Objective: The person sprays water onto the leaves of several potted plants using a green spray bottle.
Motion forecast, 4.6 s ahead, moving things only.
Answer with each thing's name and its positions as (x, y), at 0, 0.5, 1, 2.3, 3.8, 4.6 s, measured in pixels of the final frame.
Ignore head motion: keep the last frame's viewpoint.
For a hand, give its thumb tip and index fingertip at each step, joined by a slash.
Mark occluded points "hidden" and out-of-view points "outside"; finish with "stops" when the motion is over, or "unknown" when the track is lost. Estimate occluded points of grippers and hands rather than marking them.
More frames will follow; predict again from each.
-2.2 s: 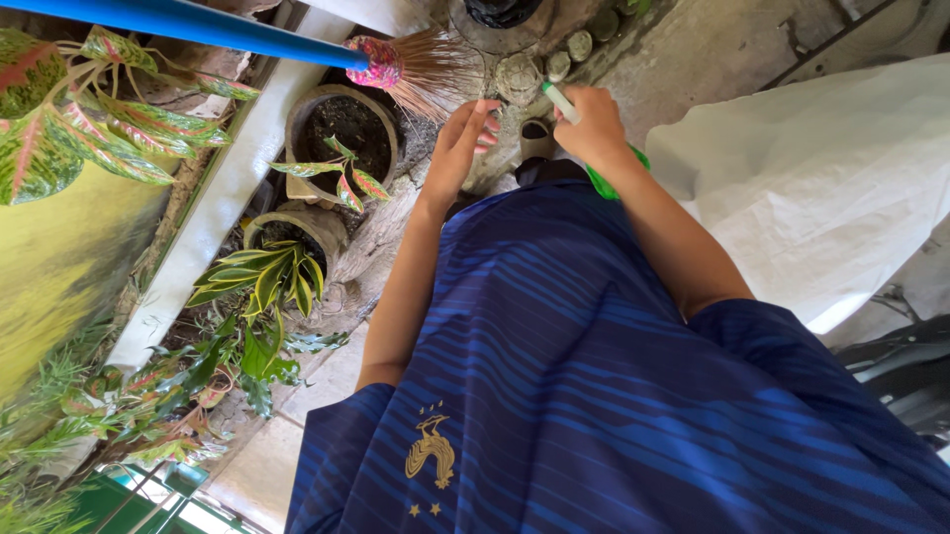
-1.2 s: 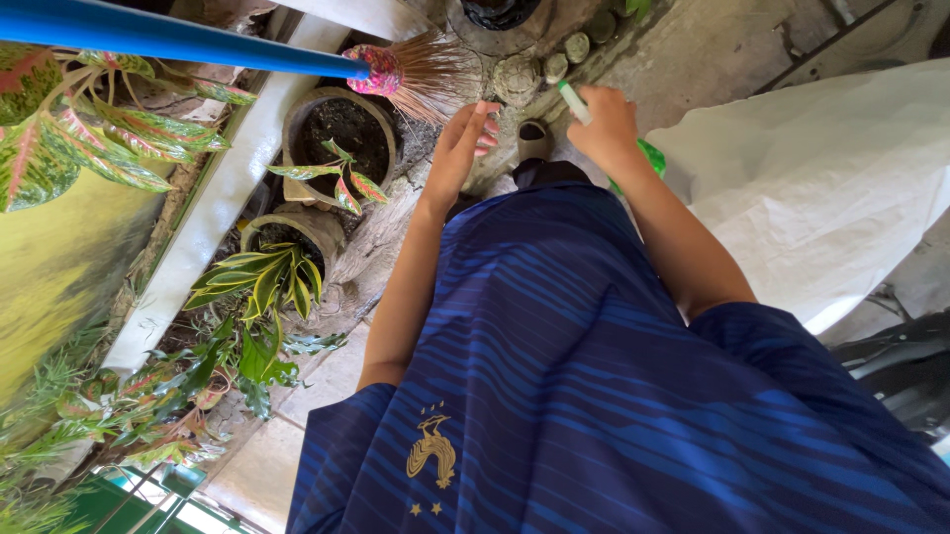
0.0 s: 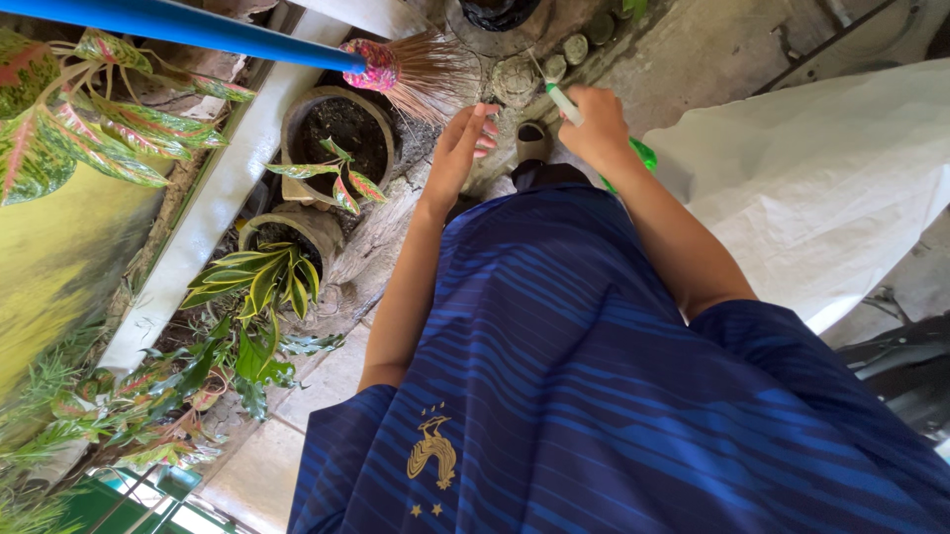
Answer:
green spray bottle: (603, 141) (600, 143) (603, 143) (662, 118) (664, 101) (662, 110)
left hand: (478, 110)/(498, 112) (477, 109)/(499, 112) (478, 109)/(499, 111) (625, 70)/(620, 31) (600, 43)/(606, 39) (592, 53)/(600, 49)
right hand: (570, 119)/(566, 112) (565, 126)/(560, 121) (564, 125)/(564, 117) (661, 87)/(656, 65) (676, 56)/(673, 49) (669, 63)/(670, 54)

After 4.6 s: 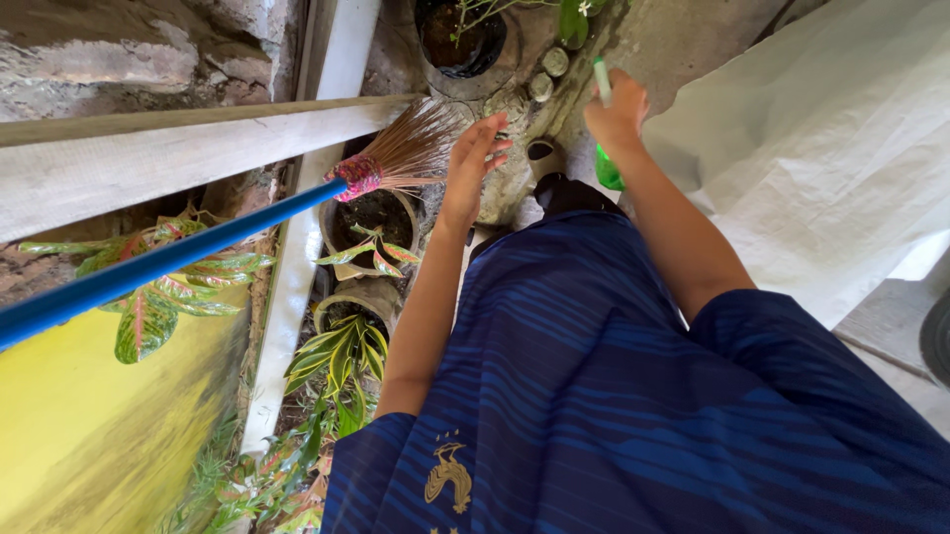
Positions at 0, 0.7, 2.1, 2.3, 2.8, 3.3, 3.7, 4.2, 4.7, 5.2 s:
green spray bottle: (609, 139) (617, 114) (598, 75) (612, 75) (584, 125) (545, 129) (538, 138) (537, 169) (590, 238) (665, 236)
left hand: (489, 126)/(504, 116) (486, 131)/(501, 120) (484, 141)/(500, 131) (482, 142)/(498, 132) (478, 152)/(494, 143) (454, 175)/(474, 169) (452, 176)/(470, 168) (462, 184)/(470, 170) (539, 204)/(548, 190) (623, 178)/(609, 199)
right hand: (602, 97)/(599, 89) (620, 70)/(615, 51) (556, 75)/(549, 43) (569, 60)/(568, 23) (578, 87)/(577, 77) (528, 101)/(529, 86) (520, 114)/(519, 103) (510, 161)/(503, 151) (572, 238)/(549, 222) (641, 239)/(621, 218)

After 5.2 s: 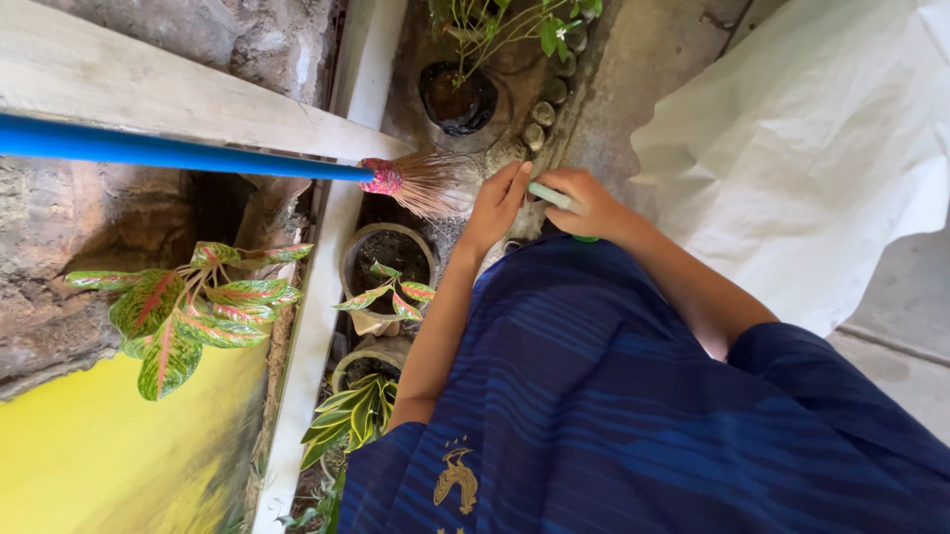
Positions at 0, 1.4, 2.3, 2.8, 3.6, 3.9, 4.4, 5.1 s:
green spray bottle: (570, 209) (691, 134) (679, 121) (672, 123) (672, 124) (672, 122) (672, 120) (671, 106)
left hand: (528, 168)/(527, 190) (554, 88)/(572, 99) (562, 71)/(584, 85) (578, 56)/(600, 72) (575, 50)/(598, 68) (578, 46)/(599, 65) (574, 51)/(597, 68) (571, 50)/(594, 67)
right hand: (550, 212)/(531, 197) (693, 93)/(685, 84) (670, 83)/(662, 75) (666, 86)/(662, 80) (669, 84)/(663, 78) (672, 79)/(665, 73) (667, 77)/(662, 72) (661, 68)/(652, 64)

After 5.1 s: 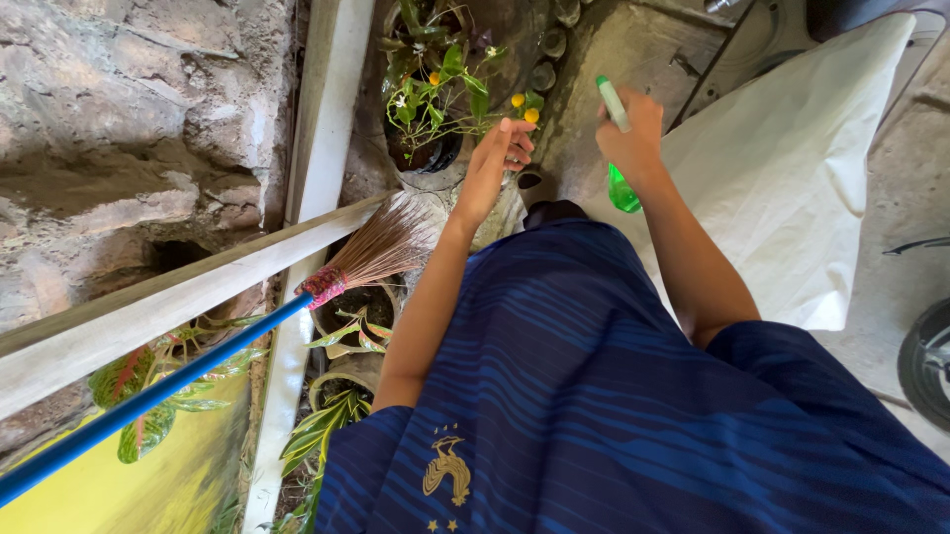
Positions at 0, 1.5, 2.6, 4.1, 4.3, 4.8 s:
green spray bottle: (622, 159) (609, 132) (617, 129) (610, 165) (583, 179) (495, 224)
left hand: (502, 123)/(533, 129) (491, 121)/(524, 125) (485, 116)/(523, 121) (391, 187)/(432, 173) (362, 207)/(403, 192) (275, 271)/(307, 246)
right hand: (611, 119)/(602, 113) (593, 91)/(586, 83) (587, 89)/(581, 81) (586, 120)/(575, 117) (561, 140)/(546, 135) (456, 202)/(447, 199)

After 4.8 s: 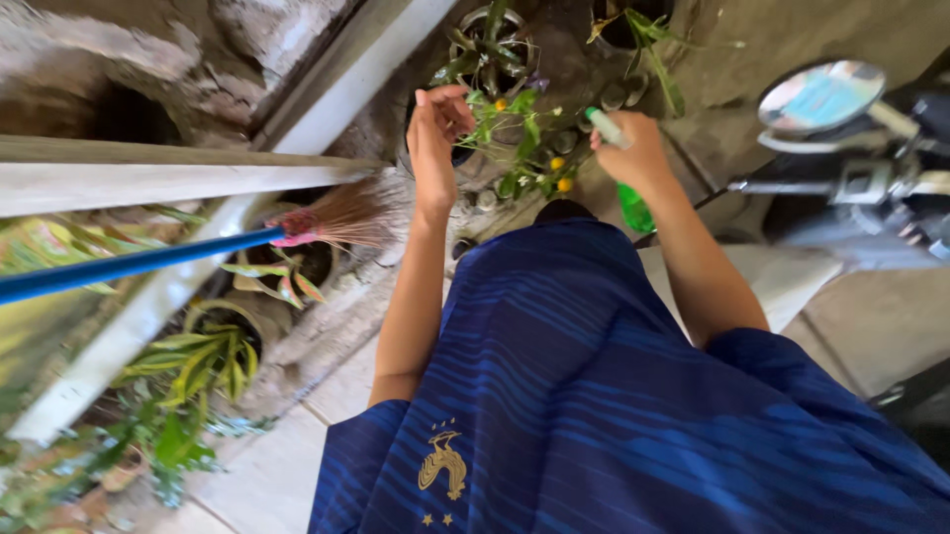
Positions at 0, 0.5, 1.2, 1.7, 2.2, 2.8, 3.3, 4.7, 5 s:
green spray bottle: (628, 184) (563, 185) (549, 184) (553, 188) (542, 186) (537, 182) (535, 183) (561, 168) (556, 163)
left hand: (419, 100)/(461, 95) (373, 138)/(410, 130) (366, 122)/(405, 120) (370, 118)/(408, 119) (377, 119)/(418, 124) stops
right hand: (601, 143)/(593, 136) (531, 158)/(526, 156) (528, 151)/(522, 149) (532, 151)/(528, 151) (521, 154)/(516, 152) (516, 146)/(508, 141) (508, 155)/(504, 152) (566, 122)/(562, 117) (561, 115)/(557, 110)

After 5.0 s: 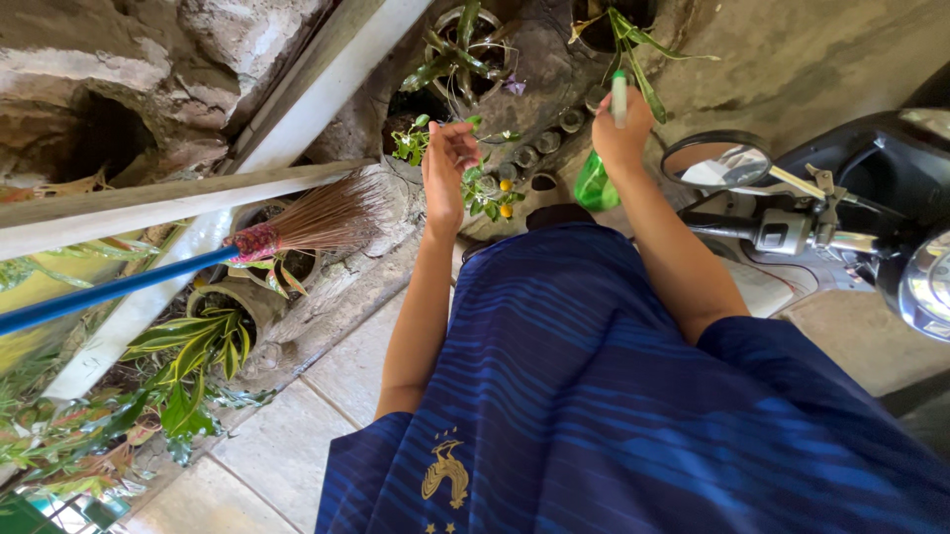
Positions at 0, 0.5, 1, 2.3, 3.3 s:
green spray bottle: (603, 160) (604, 156) (602, 156) (601, 158) (597, 193)
right hand: (609, 109)/(605, 104) (614, 108)/(613, 105) (609, 108)/(608, 101) (603, 116)/(594, 107) (605, 149)/(603, 147)

